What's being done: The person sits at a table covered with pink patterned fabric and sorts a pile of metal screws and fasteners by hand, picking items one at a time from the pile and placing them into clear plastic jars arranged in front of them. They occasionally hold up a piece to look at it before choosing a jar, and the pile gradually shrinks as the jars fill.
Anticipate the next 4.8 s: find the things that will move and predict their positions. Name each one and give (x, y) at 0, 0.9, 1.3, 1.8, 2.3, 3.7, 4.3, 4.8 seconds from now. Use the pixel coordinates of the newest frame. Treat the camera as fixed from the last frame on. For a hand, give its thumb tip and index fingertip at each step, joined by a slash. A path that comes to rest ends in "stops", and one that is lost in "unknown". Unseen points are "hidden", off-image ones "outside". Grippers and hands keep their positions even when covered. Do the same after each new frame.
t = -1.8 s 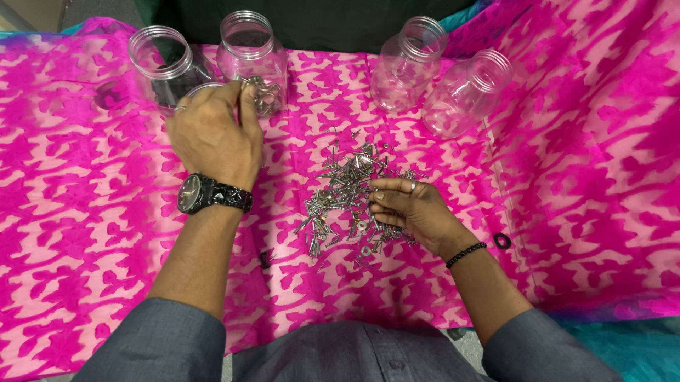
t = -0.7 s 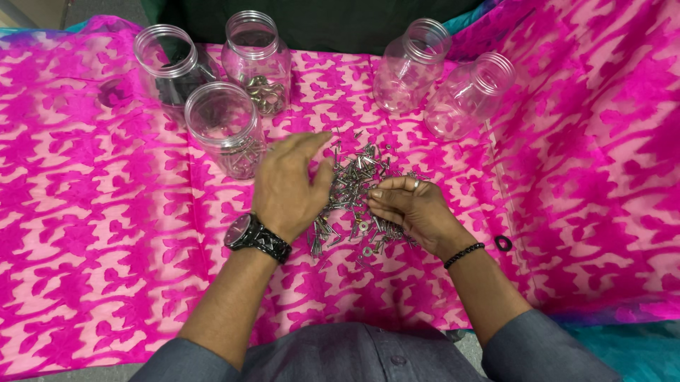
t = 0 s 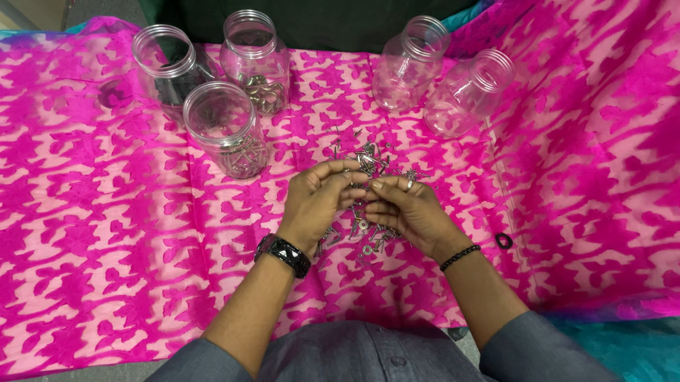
small silver screw: (350, 177) (358, 136) (355, 131) (330, 114) (253, 84) hidden hidden hidden
left hand: (348, 174)/(359, 163) (361, 145)/(365, 128) (356, 141)/(355, 124) (333, 125)/(336, 106) (260, 87)/(244, 77) (327, 204)/(330, 181) (324, 204)/(330, 193) (311, 193)/(320, 189)
right hand: (380, 184)/(372, 186) (398, 182)/(390, 181) (397, 182)/(388, 181) (396, 183)/(388, 182) (396, 184)/(388, 183) (357, 215)/(362, 187) (370, 206)/(367, 195) (373, 195)/(374, 184)

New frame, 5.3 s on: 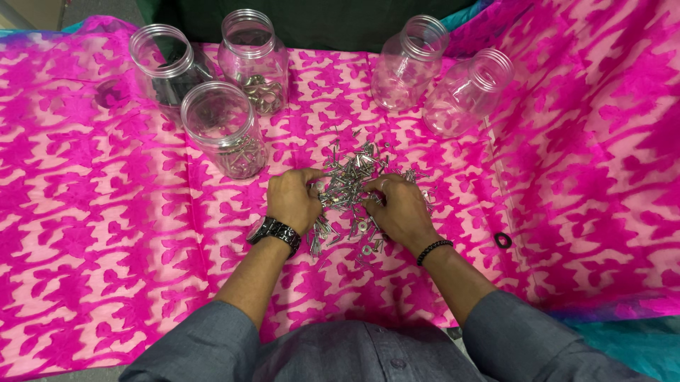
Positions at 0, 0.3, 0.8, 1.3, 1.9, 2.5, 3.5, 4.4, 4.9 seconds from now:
small silver screw: hidden (325, 188) (349, 122) (315, 188) hidden hidden hidden hidden hidden
left hand: (312, 189)/(321, 174) (322, 188)/(327, 176) (355, 128)/(350, 113) (319, 191)/(317, 182) (310, 191)/(313, 181) (320, 195)/(325, 188) (358, 172)/(347, 169) (372, 178)/(365, 173) (364, 168)/(365, 164)
right hand: (368, 204)/(369, 188) (367, 207)/(368, 192) (368, 207)/(368, 190) (370, 208)/(373, 183) (380, 208)/(379, 197) (380, 182)/(384, 178) (385, 186)/(387, 176) (380, 203)/(393, 177) (382, 204)/(394, 178)

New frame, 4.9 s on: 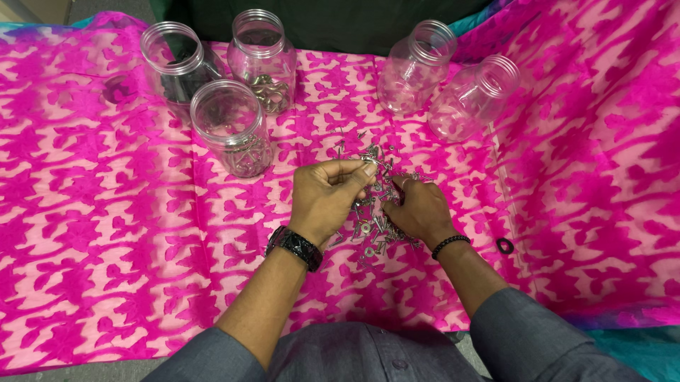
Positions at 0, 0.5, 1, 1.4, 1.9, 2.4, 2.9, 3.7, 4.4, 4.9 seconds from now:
small silver screw: hidden (346, 160) (322, 152) (306, 145) (274, 122) (241, 99) hidden hidden hidden hidden
left hand: (369, 169)/(369, 165) (344, 156)/(356, 159) (311, 148)/(327, 166) (298, 143)/(310, 162) (247, 82)/(255, 129) (244, 105)/(232, 98) (264, 116)/(259, 104) (325, 227)/(336, 209) (319, 206)/(322, 200) (350, 202)/(348, 166)

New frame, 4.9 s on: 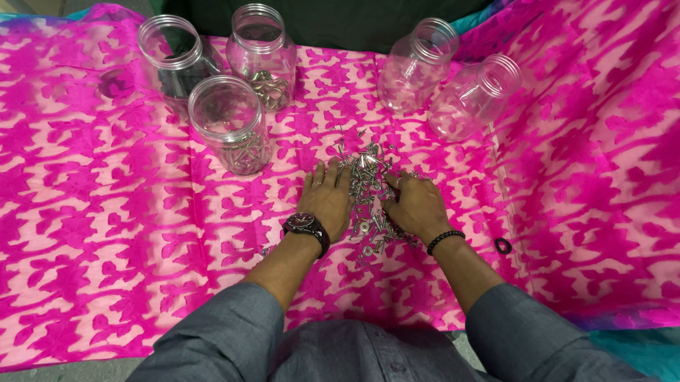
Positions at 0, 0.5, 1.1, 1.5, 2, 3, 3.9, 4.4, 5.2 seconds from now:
thick silver bolt: hidden hidden hidden hidden (341, 81) (381, 99) (362, 149) (315, 123) hidden
left hand: (349, 199)/(347, 163) (345, 197)/(354, 185) (355, 192)/(350, 196) (364, 136)/(362, 157) (324, 63)/(338, 98) (367, 101)/(376, 98) (352, 157)/(361, 153) (306, 118)/(319, 145) (238, 102)/(231, 93)
right hand: (384, 205)/(389, 177) (385, 205)/(390, 178) (385, 205)/(390, 178) (385, 205)/(389, 176) (379, 205)/(389, 177) (380, 115)/(382, 88) (370, 153)/(366, 142) (360, 198)/(357, 192) (361, 236)/(367, 217)

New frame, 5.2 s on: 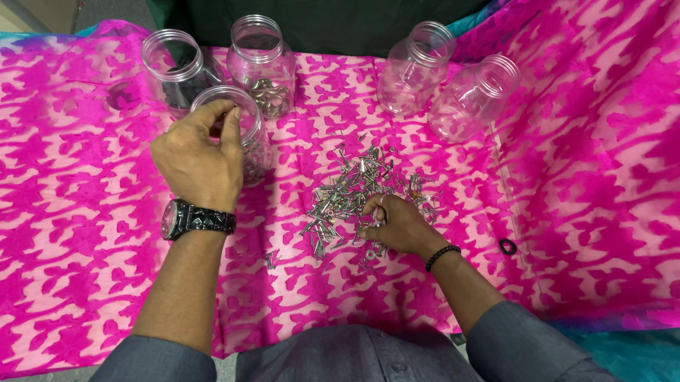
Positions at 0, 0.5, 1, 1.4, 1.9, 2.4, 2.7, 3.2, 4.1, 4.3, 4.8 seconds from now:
flat metal washer: hidden hidden hidden hidden (375, 209) (371, 200) (364, 195) hidden hidden hidden hidden
left hand: (234, 109)/(227, 101) (228, 116)/(216, 108) (227, 117)/(215, 108) (223, 115)/(214, 105) (219, 109)/(215, 105) (331, 169)/(333, 161) (355, 198)/(355, 191) (351, 192)/(350, 187) (321, 205)/(318, 197) (326, 212)/(320, 200) (325, 217)/(323, 203)
right hand: (362, 238)/(368, 219) (364, 240)/(369, 219) (363, 238)/(369, 219) (364, 231)/(370, 228) (378, 212)/(379, 209) (378, 202)/(377, 199) (373, 194)/(368, 188) (373, 187)/(370, 184) (424, 175)/(423, 169) (406, 181)/(403, 173) (368, 180)/(371, 167)

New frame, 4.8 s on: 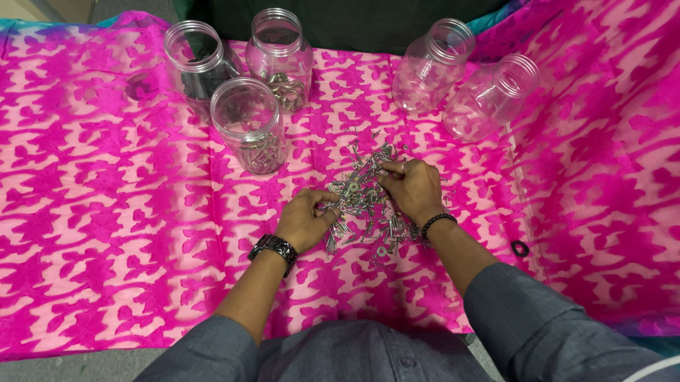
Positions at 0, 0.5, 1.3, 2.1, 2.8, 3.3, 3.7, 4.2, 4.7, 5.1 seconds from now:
small silver screw: hidden hidden (374, 180) (365, 155) (378, 155) (381, 146) hidden hidden hidden (240, 103)
left hand: (337, 213)/(334, 200) (335, 206)/(333, 193) (383, 184)/(380, 174) (371, 158)/(359, 150) (384, 159)/(371, 153) (387, 152)/(391, 136) (360, 136)/(361, 120) (331, 126)/(332, 109) (299, 122)/(289, 112) (238, 104)/(228, 86)
right hand: (381, 179)/(385, 165) (371, 183)/(373, 180) (379, 189)/(376, 185) (388, 199)/(390, 190) (385, 229)/(399, 224) (386, 227)/(398, 219) (397, 219)/(404, 212) (430, 211)/(403, 200) (421, 214)/(396, 199) (419, 216)/(394, 200)

